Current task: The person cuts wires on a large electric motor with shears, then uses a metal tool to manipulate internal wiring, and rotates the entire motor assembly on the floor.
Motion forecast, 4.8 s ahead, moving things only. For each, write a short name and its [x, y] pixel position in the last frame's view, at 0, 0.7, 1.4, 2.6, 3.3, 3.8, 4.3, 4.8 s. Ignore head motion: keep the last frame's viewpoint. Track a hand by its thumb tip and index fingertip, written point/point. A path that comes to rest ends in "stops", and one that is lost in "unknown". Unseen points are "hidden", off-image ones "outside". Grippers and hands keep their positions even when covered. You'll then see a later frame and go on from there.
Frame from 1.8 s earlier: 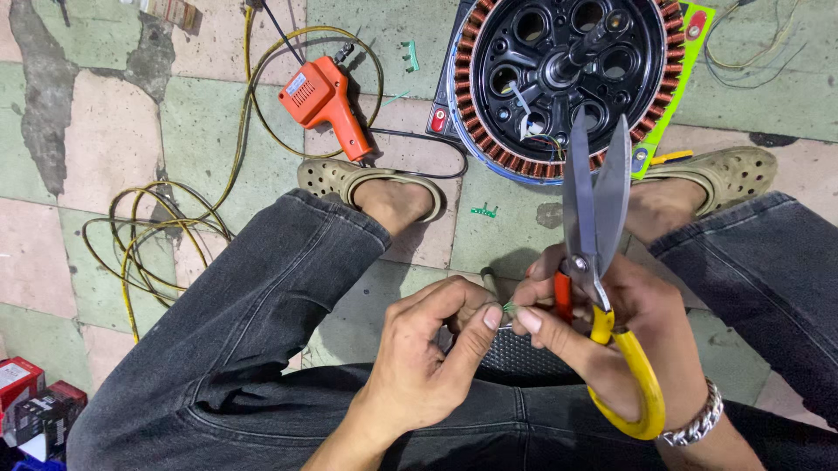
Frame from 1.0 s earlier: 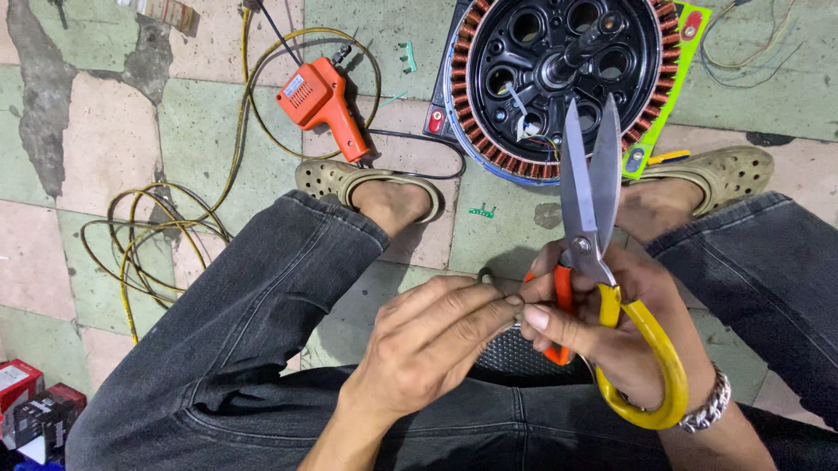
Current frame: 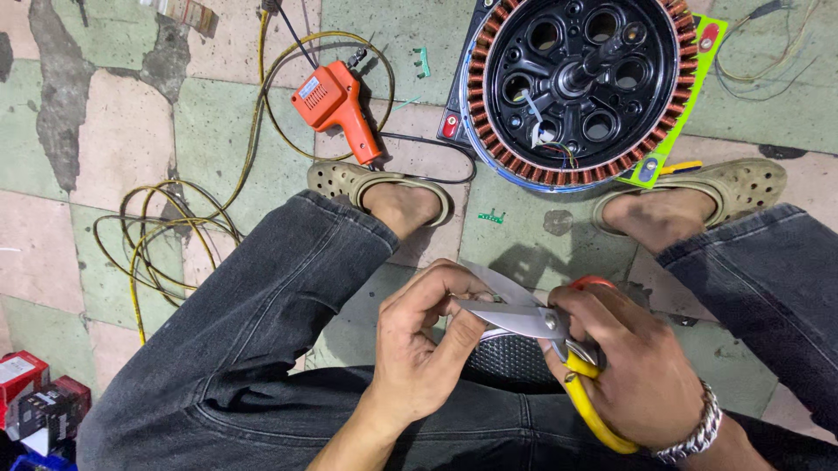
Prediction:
shears with yellow and red handles: [553, 324] [548, 323] [541, 338] [567, 332] [596, 290] [598, 320] [594, 301] [599, 291]
small green circuit board: [474, 297] hidden hidden hidden [510, 302] [513, 307] stops
left hand: [487, 312]/[484, 296] [486, 310]/[481, 301] [477, 324]/[476, 313] [473, 303]/[465, 312] [501, 311]/[493, 304] [499, 310]/[494, 295] [501, 310]/[496, 302] [501, 312]/[493, 309]
right hand: [544, 344]/[554, 301] [538, 344]/[554, 295] [535, 354]/[540, 306] [544, 339]/[564, 302] [530, 315]/[547, 265] [532, 317]/[551, 282] [539, 319]/[552, 275] [537, 320]/[555, 271]

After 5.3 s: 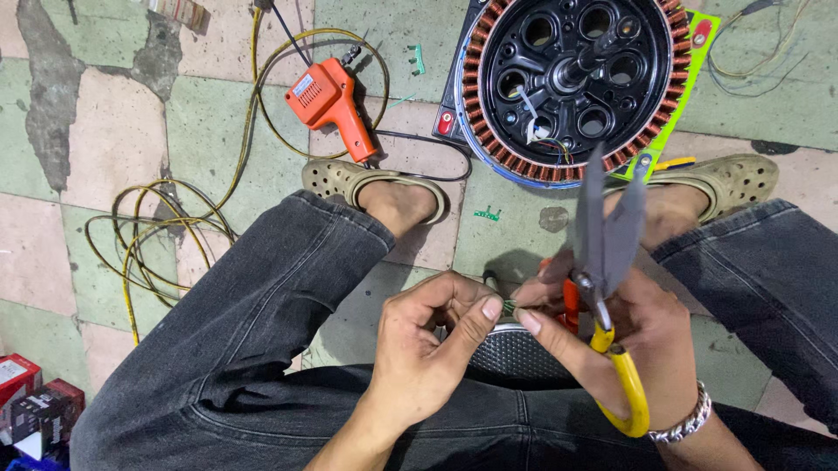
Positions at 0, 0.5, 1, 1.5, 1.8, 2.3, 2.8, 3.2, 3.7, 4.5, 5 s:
shears with yellow and red handles: [592, 290] [587, 291] [589, 283] [590, 309] [568, 372] [551, 373] [549, 367] [554, 371] [558, 366] [566, 345] [563, 292]
small green circuit board: [508, 307] [509, 307] [511, 311] [489, 294] [469, 272] [470, 272] [471, 269] [475, 267] [478, 278] hidden hidden
left hand: [496, 304]/[491, 309] [497, 302]/[493, 310] [505, 313]/[494, 316] [487, 298]/[486, 298] [460, 278]/[461, 277] [463, 277]/[459, 270] [464, 277]/[457, 266] [467, 285]/[465, 261] [474, 288]/[465, 273] [393, 239]/[390, 226] [485, 182]/[475, 177]
right hand: [533, 321]/[552, 267] [530, 319]/[543, 269] [531, 319]/[544, 271] [551, 334]/[552, 306] [548, 401]/[553, 385] [531, 400]/[529, 384] [531, 399]/[532, 383] [530, 399]/[534, 370] [546, 375]/[562, 356] [548, 359]/[571, 333] [549, 304]/[562, 308]

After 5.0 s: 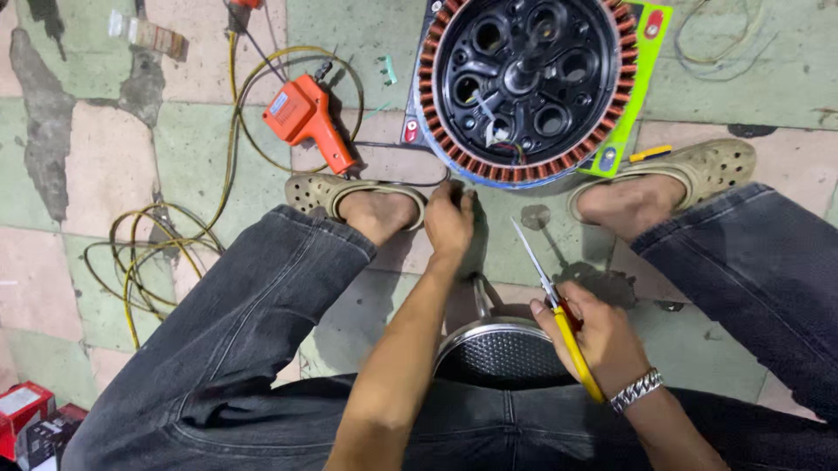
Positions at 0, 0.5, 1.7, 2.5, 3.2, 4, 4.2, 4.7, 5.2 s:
shears with yellow and red handles: [550, 293] [551, 296] [604, 400] [601, 411] [600, 412] [615, 422] [626, 421] [600, 416] [623, 427]
small green circuit board: hidden hidden [475, 331] [478, 344] [481, 347] [487, 362] [491, 370] [483, 361] [441, 375]
left hand: [470, 191]/[460, 187] [479, 203]/[473, 201] [464, 353]/[457, 329] [469, 358]/[466, 334] [472, 364]/[474, 345] [484, 372]/[475, 369] [485, 379]/[478, 373] [483, 373]/[473, 371] [421, 359]/[424, 366]
right hand: [536, 307]/[551, 310] [534, 308]/[550, 304] [578, 408]/[607, 365] [574, 417]/[612, 379] [585, 430]/[619, 383] [600, 440]/[632, 387] [613, 446]/[654, 398] [594, 434]/[620, 389] [603, 425]/[614, 406]

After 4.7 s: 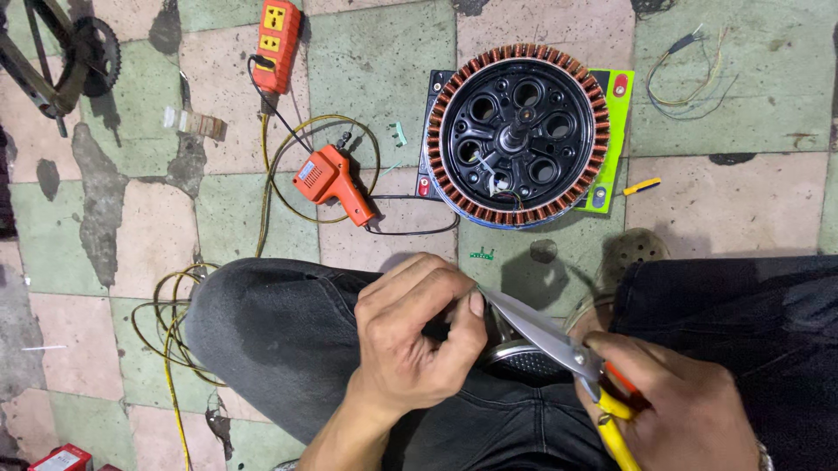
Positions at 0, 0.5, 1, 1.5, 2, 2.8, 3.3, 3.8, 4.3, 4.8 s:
shears with yellow and red handles: [584, 364] [605, 374] [580, 376] [573, 374] [569, 372] [569, 373] [566, 379] [543, 341] [550, 364] [548, 367]
small green circuit board: [477, 288] [449, 307] [476, 282] [474, 290] [472, 295] [474, 292] [465, 293] [457, 294] [450, 283] [452, 285]
left hand: [478, 297]/[471, 296] [434, 295]/[437, 304] [468, 288]/[463, 276] [473, 299]/[464, 283] [471, 300]/[461, 286] [473, 300]/[464, 280] [478, 306]/[469, 302] [458, 300]/[463, 298] [445, 290]/[444, 278] [452, 301]/[446, 278]
right hand: [582, 382]/[595, 338] [589, 374]/[596, 359] [560, 394]/[572, 388] [555, 384]/[562, 358] [560, 393]/[577, 357] [557, 384]/[574, 353] [562, 394]/[570, 362] [545, 362]/[553, 331] [535, 385]/[553, 342] [535, 384]/[550, 353]

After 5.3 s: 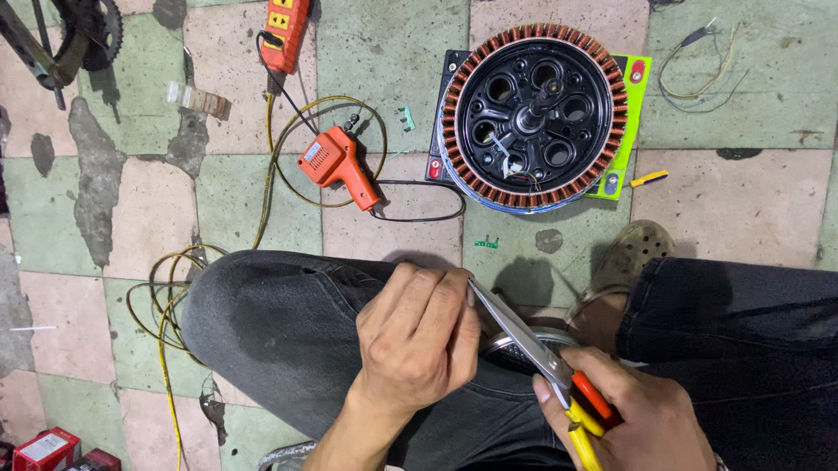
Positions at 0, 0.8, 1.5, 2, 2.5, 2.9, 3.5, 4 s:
shears with yellow and red handles: [557, 374] [564, 371] [605, 351] [563, 368] [559, 373] [557, 375] [567, 382] [569, 346]
small green circuit board: hidden hidden hidden [463, 282] hidden hidden hidden [469, 316]
left hand: [471, 301]/[467, 273] [478, 301]/[468, 276] [455, 291]/[457, 288] [460, 289]/[460, 290] [461, 298]/[461, 280] [464, 314]/[464, 282] [473, 319]/[464, 305] [464, 316]/[460, 314]
right hand: [542, 388]/[556, 364] [555, 387]/[565, 357] [585, 360]/[596, 349] [545, 383]/[561, 346] [547, 392]/[560, 368] [546, 394]/[558, 371] [562, 396]/[570, 366] [555, 367]/[568, 335]

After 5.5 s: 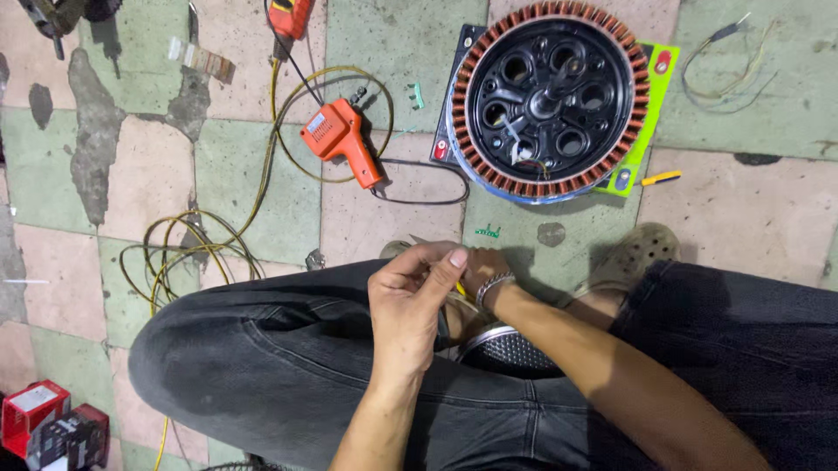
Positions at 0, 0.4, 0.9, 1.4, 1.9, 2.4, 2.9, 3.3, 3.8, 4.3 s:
shears with yellow and red handles: [461, 285] [459, 240] stops
small green circuit board: hidden [479, 242] [490, 240] hidden hidden hidden hidden hidden [519, 187] [520, 195]
round motor stator with copper coils: [547, 102] [547, 102] [547, 102] [547, 102] [547, 102] [554, 89] [554, 90] [567, 83] stops
left hand: [458, 258]/[465, 254] [467, 245]/[468, 240] [482, 240]/[475, 222] [459, 179]/[458, 173] [488, 185]/[482, 181] [482, 179]/[482, 172] [471, 161]/[469, 156] [490, 174]/[489, 170] [505, 183]/[509, 183] [516, 195]/[516, 196]
right hand: [453, 265]/[466, 269] [496, 251]/[482, 239] [500, 243]/[493, 237] [525, 182]/[508, 190] [611, 172]/[608, 178] [627, 165]/[634, 132] [629, 181]/[629, 160] [613, 178]/[616, 171] [539, 201]/[534, 191] [524, 209]/[519, 204]

